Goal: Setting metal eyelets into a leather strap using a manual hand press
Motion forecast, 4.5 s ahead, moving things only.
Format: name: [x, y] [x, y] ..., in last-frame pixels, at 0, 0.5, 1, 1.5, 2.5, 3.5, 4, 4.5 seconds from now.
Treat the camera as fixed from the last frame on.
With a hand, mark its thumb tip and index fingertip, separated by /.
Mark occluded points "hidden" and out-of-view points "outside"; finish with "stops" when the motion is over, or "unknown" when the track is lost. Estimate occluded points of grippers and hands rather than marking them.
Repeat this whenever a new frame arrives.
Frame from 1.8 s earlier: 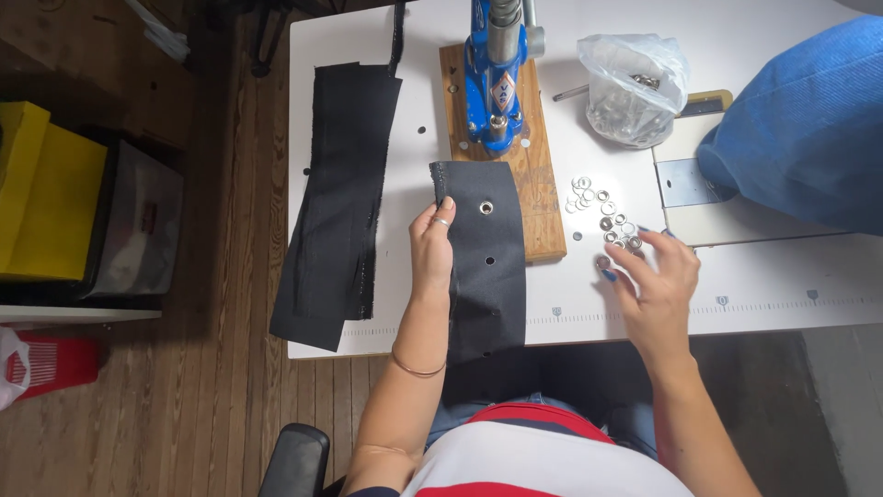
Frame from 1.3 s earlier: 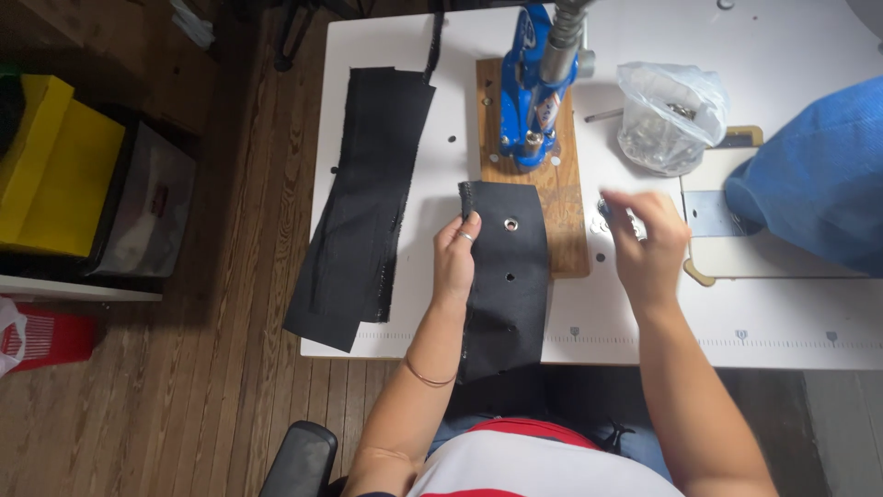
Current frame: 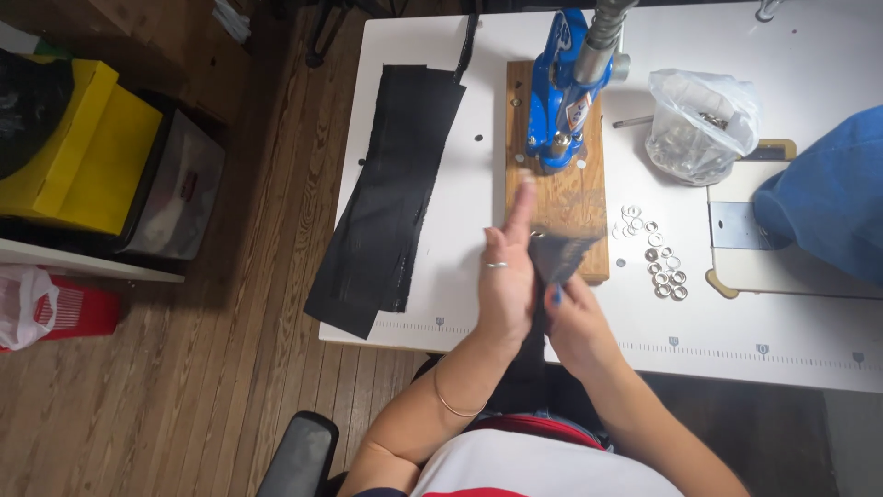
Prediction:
black leather strap with punched holes: [549, 269] [576, 315] [592, 287] [542, 255] [566, 219] [564, 222] [572, 224] [568, 229]
left hand: [485, 222]/[525, 179] [562, 247]/[579, 238] [578, 320]/[556, 236] [542, 209]/[536, 160] [559, 133]/[566, 124] [559, 149]/[555, 131] [571, 156]/[568, 140] [565, 159]/[561, 142]
right hand: [551, 294]/[543, 264] [588, 302]/[554, 277] [639, 187]/[606, 180] [578, 251]/[593, 202] [586, 209]/[606, 175] [598, 312]/[606, 279] [602, 302]/[625, 265] [576, 320]/[600, 263]

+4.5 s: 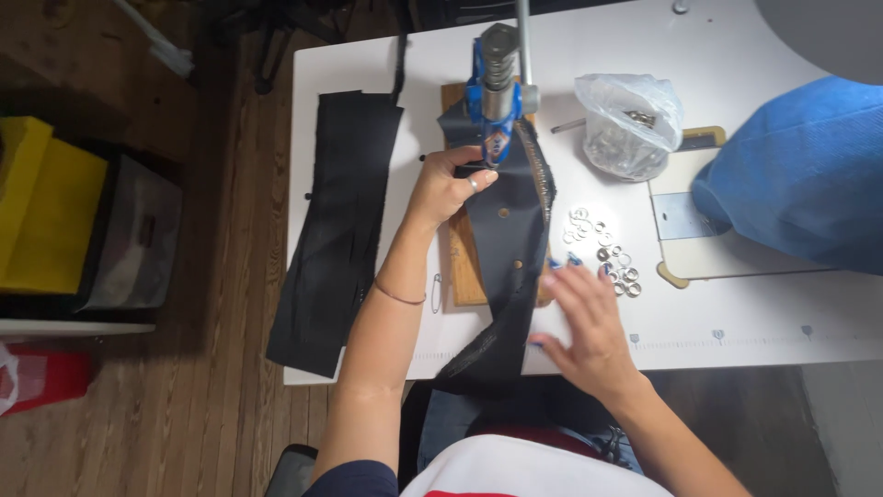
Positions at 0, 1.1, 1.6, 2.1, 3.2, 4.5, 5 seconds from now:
black leather strap with punched holes: [510, 242] [499, 261] [498, 255] [495, 253] [486, 260] stops
thin silver eyelet washer: hidden hidden [567, 351] [603, 318] [486, 164] [489, 164] hidden
left hand: [497, 173]/[491, 156] [490, 172]/[498, 155] [499, 174]/[486, 157] [495, 171]/[489, 154] [479, 164]/[485, 138] [482, 168]/[484, 154] [477, 172]/[483, 159]
right hand: [525, 334]/[539, 276] [553, 283]/[565, 247] [563, 369]/[562, 344] [609, 307]/[609, 313] [477, 169]/[477, 158] [489, 164]/[501, 136] outside

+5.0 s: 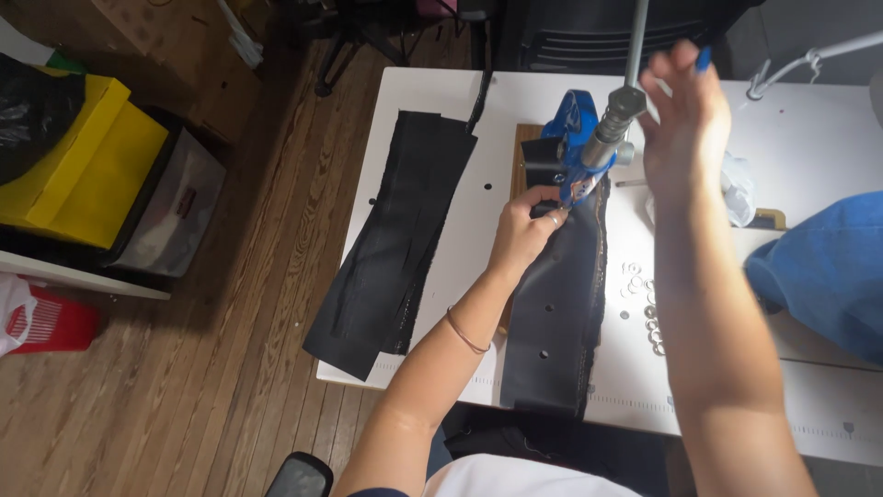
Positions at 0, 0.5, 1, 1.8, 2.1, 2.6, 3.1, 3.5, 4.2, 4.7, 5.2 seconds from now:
black leather strap with punched holes: [555, 293] [552, 290] [552, 287] [555, 277] [548, 270] [548, 272] [551, 285] [551, 290] [566, 271] [584, 330] [618, 334]
blue hand press with lever: [585, 152] [586, 150] [587, 148] [596, 126] [576, 115] [572, 134] [582, 149] stops
left hand: [561, 212]/[568, 201] [562, 209]/[567, 201] [560, 209]/[566, 193] [565, 209]/[567, 190] [564, 205]/[559, 180] [567, 206]/[561, 182] [560, 214]/[559, 190] [556, 206]/[560, 181] [558, 181]/[554, 144] [573, 320]/[573, 240] [613, 340]/[613, 249]

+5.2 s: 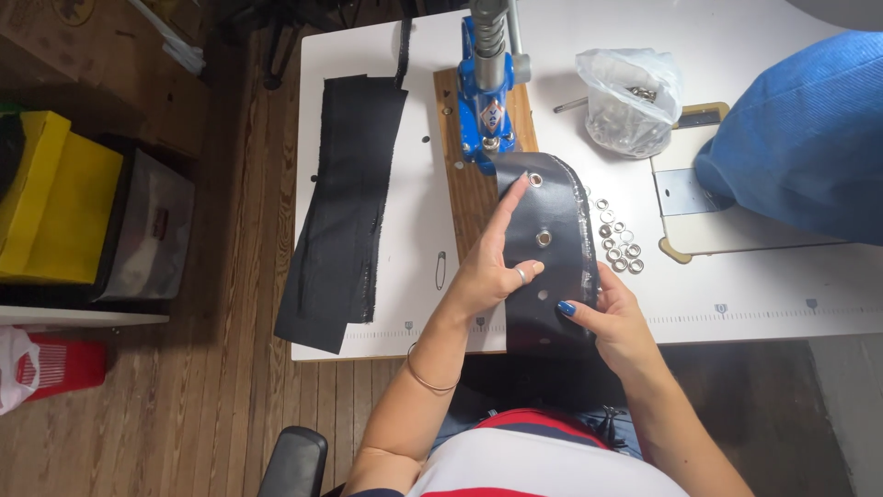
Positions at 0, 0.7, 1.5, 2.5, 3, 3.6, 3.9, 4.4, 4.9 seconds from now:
black leather strap with punched holes: [549, 262] [539, 231] [543, 251] [539, 268] [479, 272] stops
silver metal eyelet: hidden hidden [634, 266] [634, 266] [634, 266] [619, 262] [615, 260] [537, 168] [480, 147]
left hand: [539, 269]/[524, 178] [556, 261]/[534, 182] [540, 248]/[491, 182] [549, 290]/[534, 271] [473, 296]/[462, 256] [477, 294]/[417, 232] [486, 301]/[416, 230] [488, 302]/[473, 273] [480, 300]/[470, 267]
right hand: [557, 305]/[567, 254] [571, 255]/[570, 204] [577, 257]/[570, 209] [596, 252]/[597, 207] [643, 277]/[635, 258] [619, 266]/[626, 261] [621, 262]/[618, 256] [539, 166]/[541, 157] [479, 137]/[477, 136]

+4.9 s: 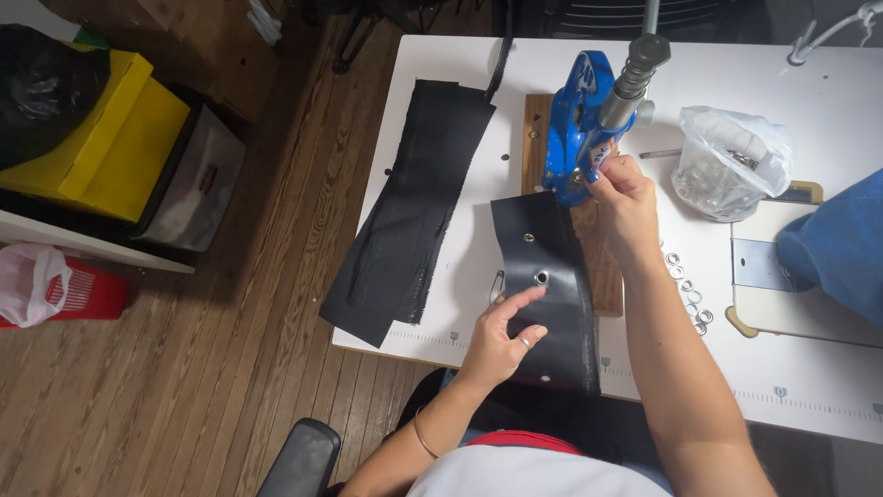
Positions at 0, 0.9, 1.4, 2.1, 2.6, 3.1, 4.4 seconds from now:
black leather strap with punched holes: [552, 297] [583, 245] [574, 244] [578, 242] [582, 248] [581, 252] [587, 259]
left hand: [547, 330]/[544, 294] [565, 204]/[564, 128] [593, 186]/[584, 156] [587, 186]/[576, 165] [587, 183]/[578, 167] [588, 185]/[577, 166] [591, 185]/[587, 172]
right hand: [583, 169]/[581, 167] [603, 204]/[617, 161] [596, 191]/[618, 145] [626, 183]/[636, 149] [843, 305]/[830, 354] [651, 303]/[653, 293] [637, 403]/[659, 369]

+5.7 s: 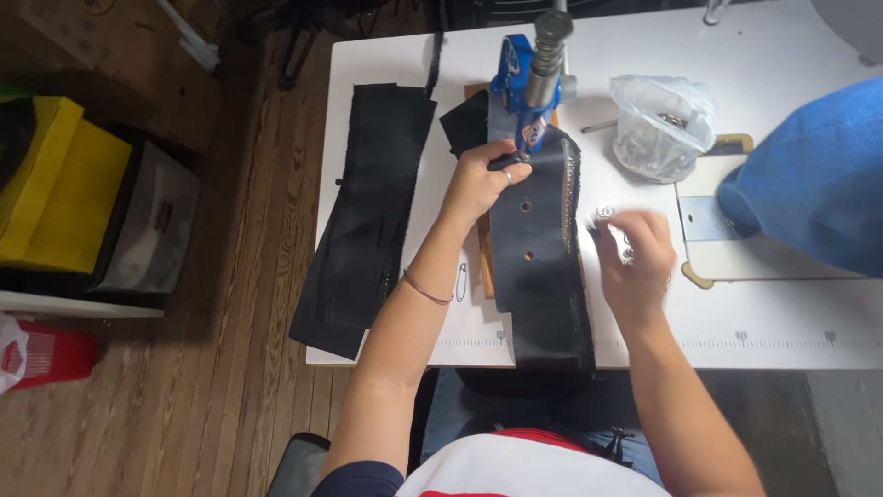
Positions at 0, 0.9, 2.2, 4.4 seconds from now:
thin silver eyelet washer: [596, 225] [521, 156] [521, 158] hidden
left hand: [530, 170]/[519, 153] [513, 155]/[518, 147] [517, 162]/[518, 149] [515, 162]/[520, 144]
right hand: [602, 224]/[599, 223] [521, 157]/[525, 152] [517, 162]/[542, 135] unknown

